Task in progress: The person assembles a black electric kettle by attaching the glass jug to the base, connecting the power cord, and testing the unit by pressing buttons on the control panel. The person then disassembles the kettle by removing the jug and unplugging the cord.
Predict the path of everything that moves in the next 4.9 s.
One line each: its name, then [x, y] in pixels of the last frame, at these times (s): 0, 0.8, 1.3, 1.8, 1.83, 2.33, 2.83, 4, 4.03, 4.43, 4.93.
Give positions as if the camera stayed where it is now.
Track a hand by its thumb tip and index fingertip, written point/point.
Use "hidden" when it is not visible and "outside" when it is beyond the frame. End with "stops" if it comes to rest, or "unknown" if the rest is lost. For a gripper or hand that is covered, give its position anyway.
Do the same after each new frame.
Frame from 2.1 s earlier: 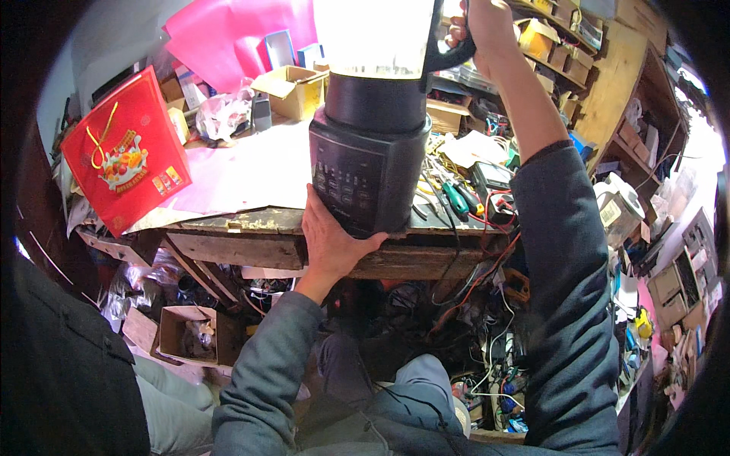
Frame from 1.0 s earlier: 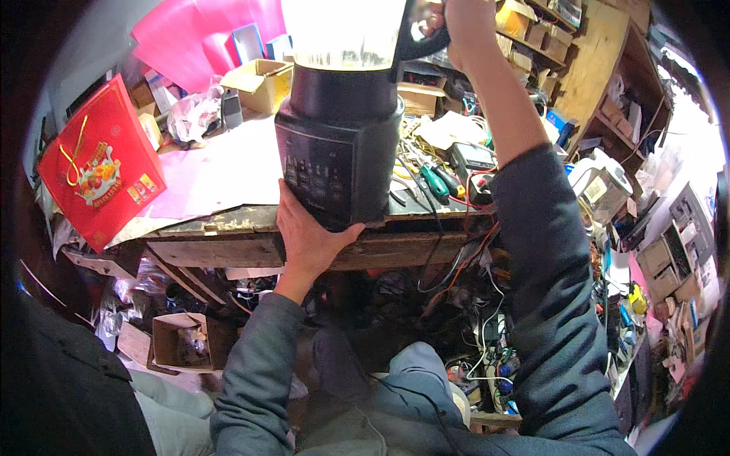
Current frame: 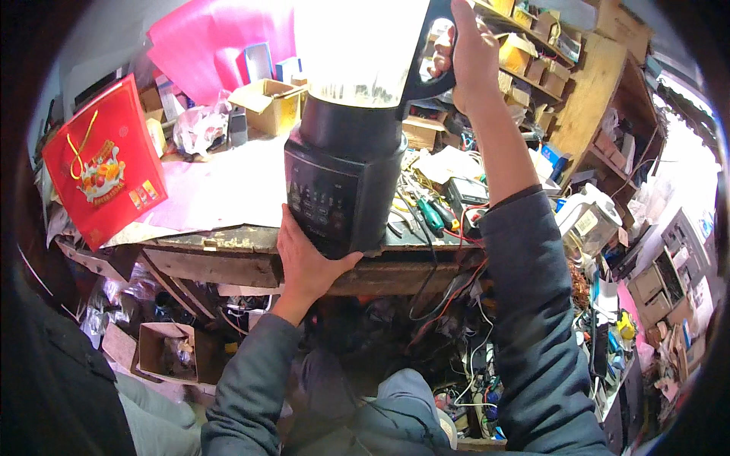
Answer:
black power cord with plug: [413, 310] [413, 310] [413, 310] [413, 310] [413, 310] [413, 310] [419, 316] [397, 315] [392, 314] [396, 314] [348, 297]
right hand: [456, 3]/[450, 35] [458, 6]/[449, 31] [507, 132]/[491, 129] [462, 305]/[453, 308] [459, 302]/[451, 305] [472, 265]/[463, 272] [483, 260]/[472, 263] [476, 281]/[465, 275] [472, 282]/[459, 278] [467, 295]/[452, 295] [430, 328]/[423, 316]

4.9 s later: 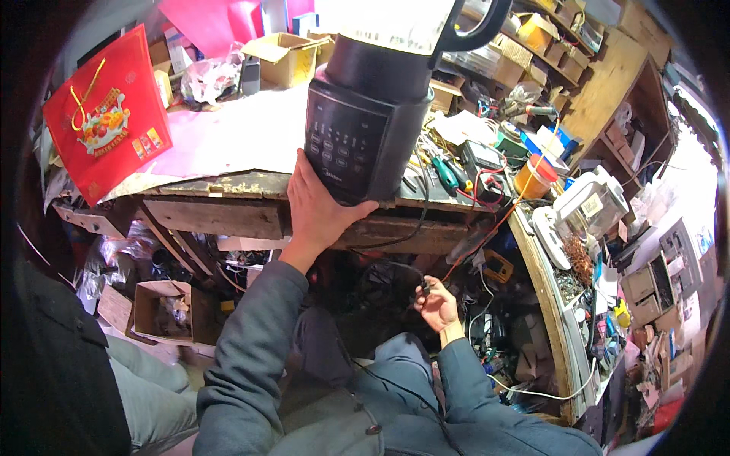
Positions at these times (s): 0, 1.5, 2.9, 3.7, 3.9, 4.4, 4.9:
black power cord with plug: [359, 249] [364, 260] [309, 298] [314, 293] stops
left hand: [370, 203]/[297, 149] [348, 249]/[349, 233] [249, 234]/[257, 222] [259, 231]/[265, 223] [250, 231]/[256, 222] [211, 226]/[217, 216] [230, 228]/[236, 218]
right hand: [433, 291]/[426, 278] [423, 237]/[380, 277] [410, 156]/[428, 128] [423, 205]/[428, 189] [419, 210]/[424, 195] [394, 228]/[386, 222] [394, 222]/[389, 220]

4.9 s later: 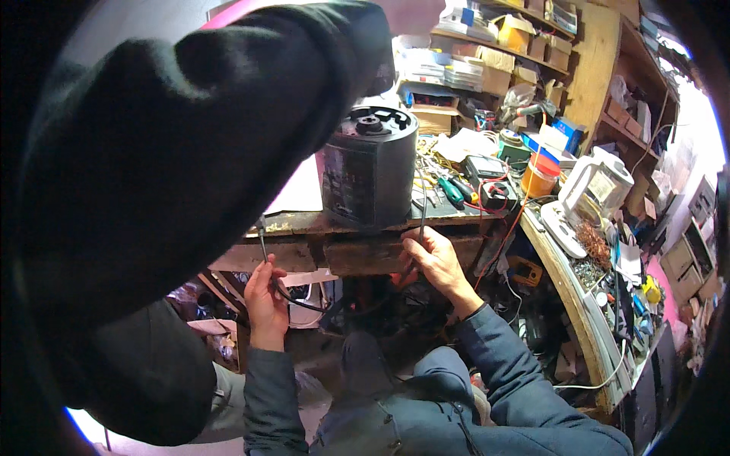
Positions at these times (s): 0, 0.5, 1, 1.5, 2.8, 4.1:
black appliance base with control panel: [370, 169] [370, 169] [354, 168] [365, 167] [291, 189] hidden
black power cord with plug: [342, 309] [344, 311] [335, 319] [338, 324] [355, 312] [355, 89]
left hand: [264, 264]/[269, 256] [247, 270]/[252, 260] [260, 280]/[265, 272] [274, 285]/[279, 276] [263, 291]/[270, 281] [339, 318]/[349, 327]
right hand: [405, 241]/[402, 240] [395, 219]/[405, 214] [362, 179]/[372, 125] [360, 187]/[363, 143] [311, 221]/[320, 153] [407, 255]/[418, 233]

